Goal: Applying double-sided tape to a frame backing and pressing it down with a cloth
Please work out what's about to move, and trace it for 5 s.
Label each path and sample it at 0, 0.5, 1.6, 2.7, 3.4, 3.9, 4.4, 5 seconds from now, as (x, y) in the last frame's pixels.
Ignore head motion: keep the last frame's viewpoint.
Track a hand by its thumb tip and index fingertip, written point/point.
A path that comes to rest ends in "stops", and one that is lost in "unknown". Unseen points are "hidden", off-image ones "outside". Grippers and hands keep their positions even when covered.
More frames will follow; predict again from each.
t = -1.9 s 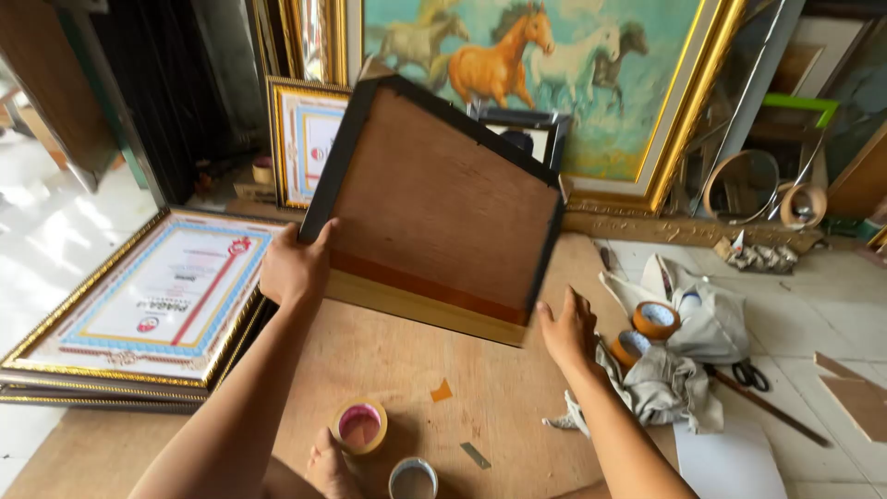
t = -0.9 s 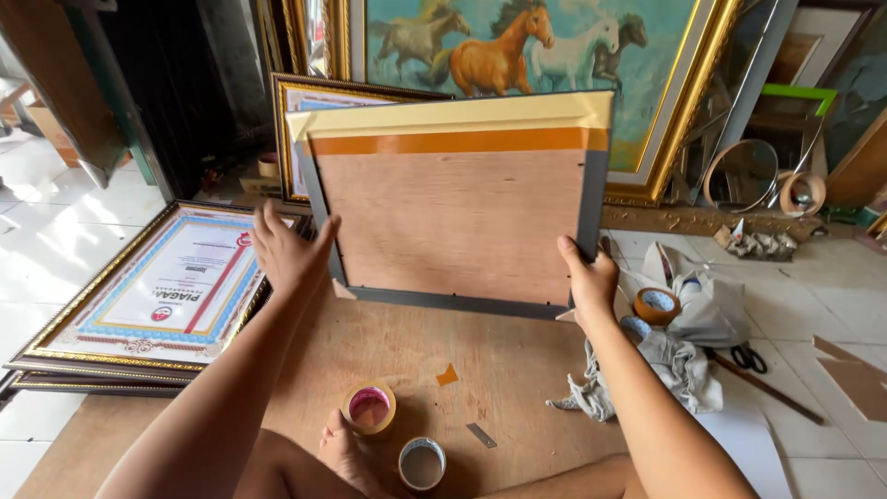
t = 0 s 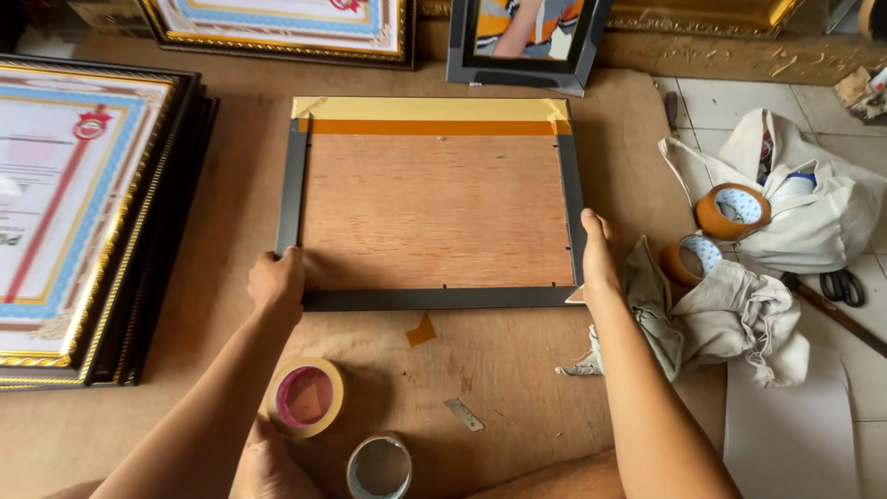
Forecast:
black picture frame with plywood backing: (434, 204) (435, 207) (434, 237) stops
brown tape roll: (378, 469) (378, 469) (386, 441) (398, 382) (399, 391) (384, 400) (405, 362) (406, 372)
left hand: (296, 247)/(285, 260) (315, 247)/(289, 254) (400, 387)/(396, 391) (418, 401)/(410, 394) (423, 401)/(409, 395) (415, 407)/(386, 391) (413, 365)/(409, 347) (414, 379)/(408, 357)
right hand: (588, 208)/(589, 209) (569, 216)/(589, 211) (393, 479)/(403, 416) (445, 353)/(444, 359) (423, 390)/(430, 384) (465, 346)/(466, 356) (444, 378)/(452, 353) (422, 394)/(440, 388)

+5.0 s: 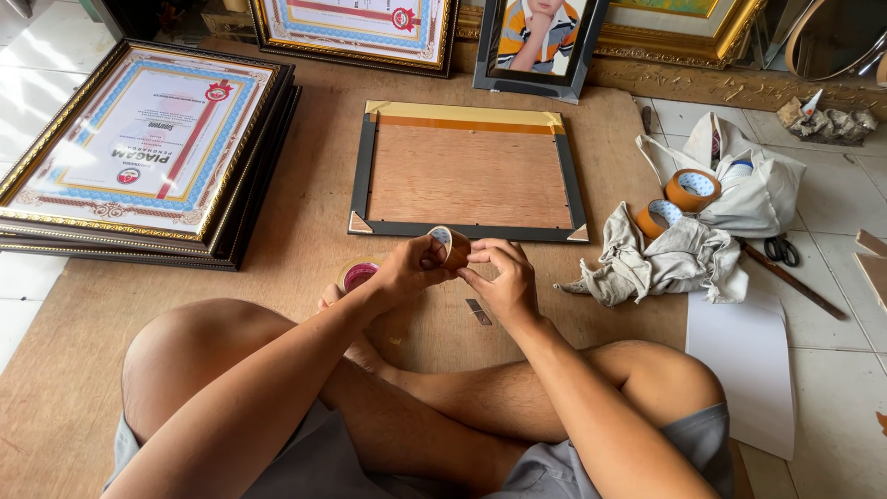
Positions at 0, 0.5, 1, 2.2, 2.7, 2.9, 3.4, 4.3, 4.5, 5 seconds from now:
brown tape roll: (448, 249) (442, 255) (441, 256) (442, 260) (440, 261) (442, 263) (439, 258) (355, 204) (361, 202) (372, 204)
left hand: (446, 278)/(443, 262) (445, 283)/(443, 267) (446, 282)/(443, 269) (450, 284)/(449, 273) (445, 282)/(444, 271) (445, 282)/(446, 271) (446, 278)/(444, 270) (361, 214)/(349, 177) (373, 206)/(363, 179) (387, 200)/(380, 185)
right hand: (458, 268)/(471, 262) (460, 274)/(482, 280) (455, 276)/(480, 270) (470, 268)/(474, 259) (467, 266)/(475, 243) (469, 268)/(472, 256) (457, 267)/(461, 262) (590, 209)/(595, 215) (583, 216)/(588, 219) (581, 224)/(586, 225)

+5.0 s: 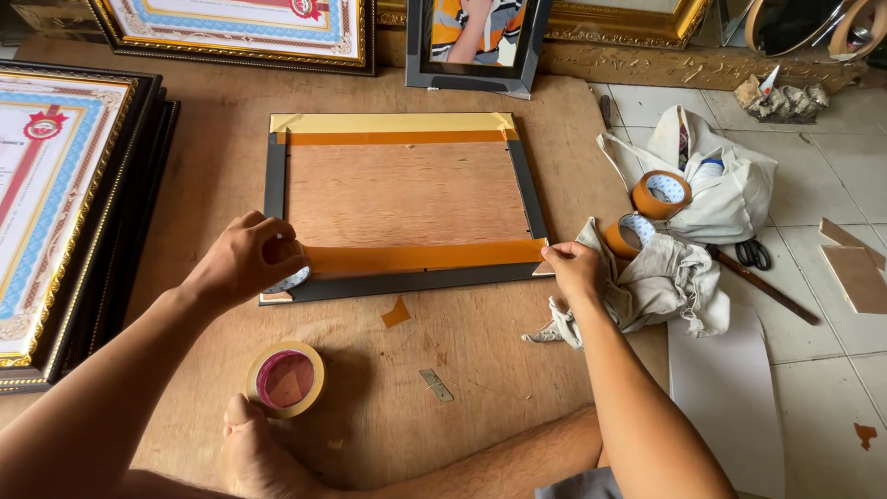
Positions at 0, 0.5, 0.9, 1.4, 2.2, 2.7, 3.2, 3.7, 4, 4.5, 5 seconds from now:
brown tape roll: (283, 268) (285, 263) (286, 265) (286, 262) (285, 267) (309, 278) (304, 270) (308, 280) (314, 277) stops
small white cloth rag: (571, 305) (571, 305) (571, 305) (571, 305) (571, 305) (571, 305) (571, 305) (571, 305) (571, 305) (586, 293) (546, 270)
left hand: (303, 261)/(291, 240) (306, 258)/(294, 240) (307, 259)/(293, 238) (309, 261)/(295, 237) (308, 264)/(295, 242) (332, 278)/(322, 255) (324, 278)/(314, 244) (330, 281)/(320, 260) (338, 286)/(322, 264) (339, 282)/(323, 260) (343, 284)/(327, 259)
right hand: (543, 249)/(548, 248) (541, 249)/(547, 249) (540, 250)/(547, 247) (534, 242)/(550, 240) (536, 245)/(548, 240) (551, 247)/(564, 239) (549, 242)/(567, 244) (548, 245)/(562, 236) (547, 247)/(563, 237) (590, 290)/(596, 271) (542, 278)/(535, 260)

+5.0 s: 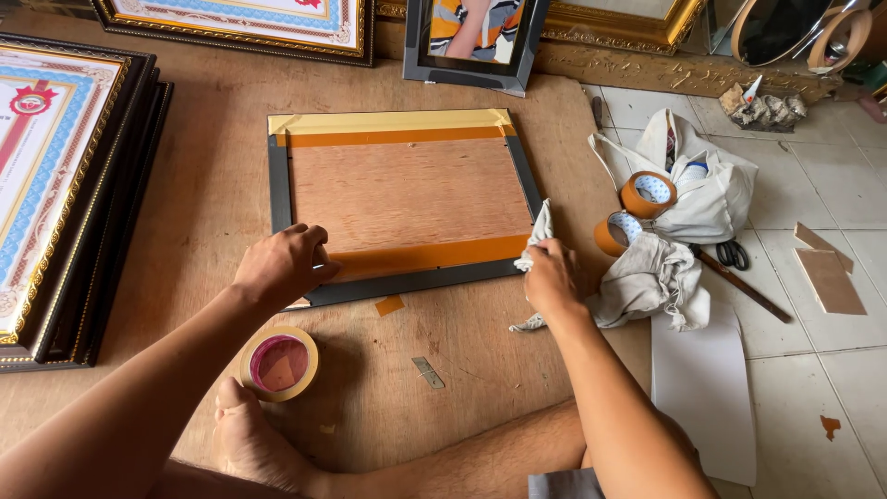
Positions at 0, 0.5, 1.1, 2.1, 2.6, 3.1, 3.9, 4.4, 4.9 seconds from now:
brown tape roll: (313, 263) (312, 263) (364, 183) (323, 268) (333, 268) (332, 268) (330, 268) (363, 203) (330, 199)
small white cloth rag: (538, 263) (547, 263) (551, 271) (551, 268) (551, 268) (469, 270) (538, 270) stops
left hand: (338, 272)/(323, 246) (335, 270)/(319, 247) (387, 156)/(363, 133) (344, 273)/(329, 255) (351, 270)/(337, 257) (353, 273)/(341, 255) (349, 274)/(331, 256) (390, 181)/(375, 162) (362, 188)/(350, 160)
right hand: (533, 272)/(527, 254) (538, 275)/(539, 245) (545, 269)/(549, 241) (545, 268)/(552, 239) (544, 268)/(551, 239) (444, 291)/(429, 272) (526, 267)/(535, 239) (536, 267)/(538, 237) (543, 260)/(538, 232)

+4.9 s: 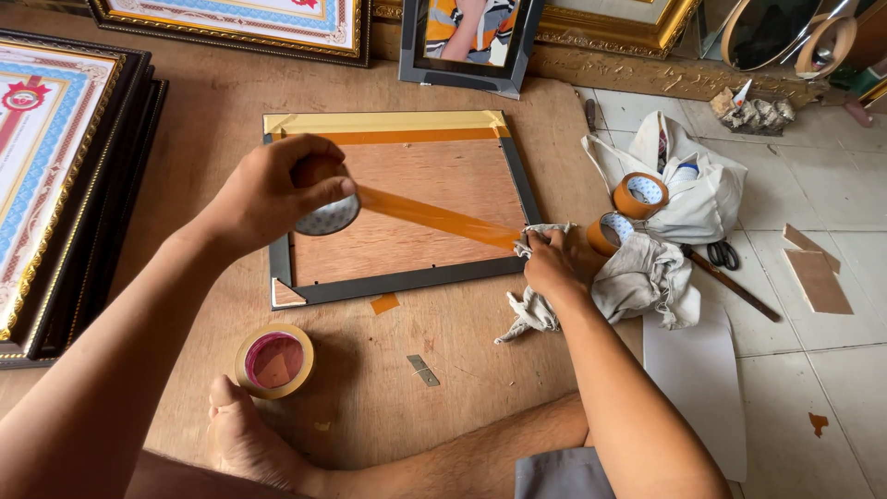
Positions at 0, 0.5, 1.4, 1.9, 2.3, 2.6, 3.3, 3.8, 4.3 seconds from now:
brown tape roll: (322, 195) (309, 262) hidden hidden hidden hidden hidden hidden hidden
small white cloth rag: (534, 273) (533, 273) (508, 264) (520, 262) (435, 269) (528, 261) (525, 261) (498, 262) (428, 280)
left hand: (354, 184)/(342, 157) (335, 269)/(321, 249) (345, 275)/(333, 251) (344, 272)/(331, 251) (342, 269)/(329, 253) (342, 270)/(327, 252) (349, 272)/(330, 249) (351, 273)/(330, 249) (357, 272)/(335, 245)
right hand: (535, 260)/(530, 232) (539, 265)/(530, 247) (496, 244)/(496, 244) (516, 273)/(511, 240) (431, 298)/(402, 268) (527, 276)/(522, 241) (514, 266)/(520, 237) (487, 284)/(488, 253) (407, 305)/(396, 266)

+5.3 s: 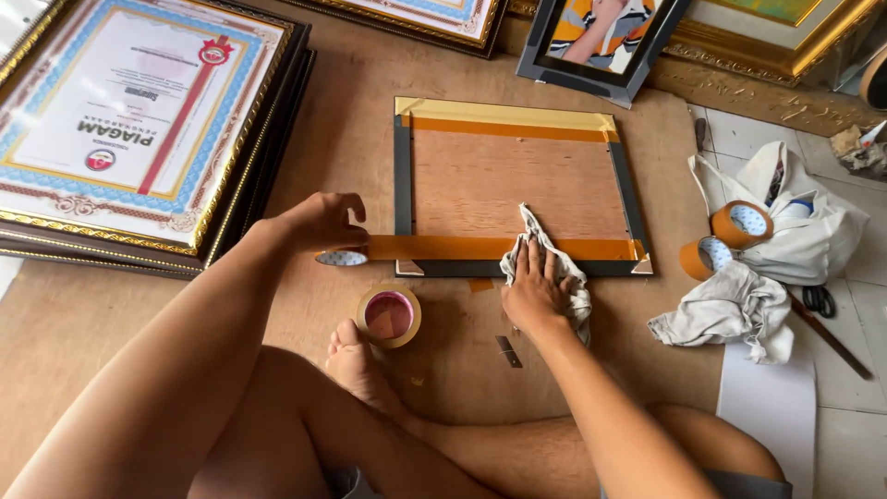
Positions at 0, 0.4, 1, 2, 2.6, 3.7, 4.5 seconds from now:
brown tape roll: (341, 249) (344, 248) (367, 212) (342, 245) (347, 246) (350, 246) (353, 241)
small white cloth rag: (543, 270) (543, 270) (554, 266) (585, 276) (584, 275) (520, 263) (455, 253)
left hand: (373, 246)/(358, 223) (378, 246)/(378, 219) (389, 200)/(400, 171) (373, 239)/(361, 214) (379, 239)/(385, 209) (374, 235)/(392, 210) (376, 233)/(396, 205)
right hand: (513, 290)/(523, 247) (512, 291)/(523, 246) (515, 289)/(533, 246) (548, 284)/(576, 247) (549, 285)/(576, 247) (498, 297)/(496, 257) (434, 279)/(412, 244)

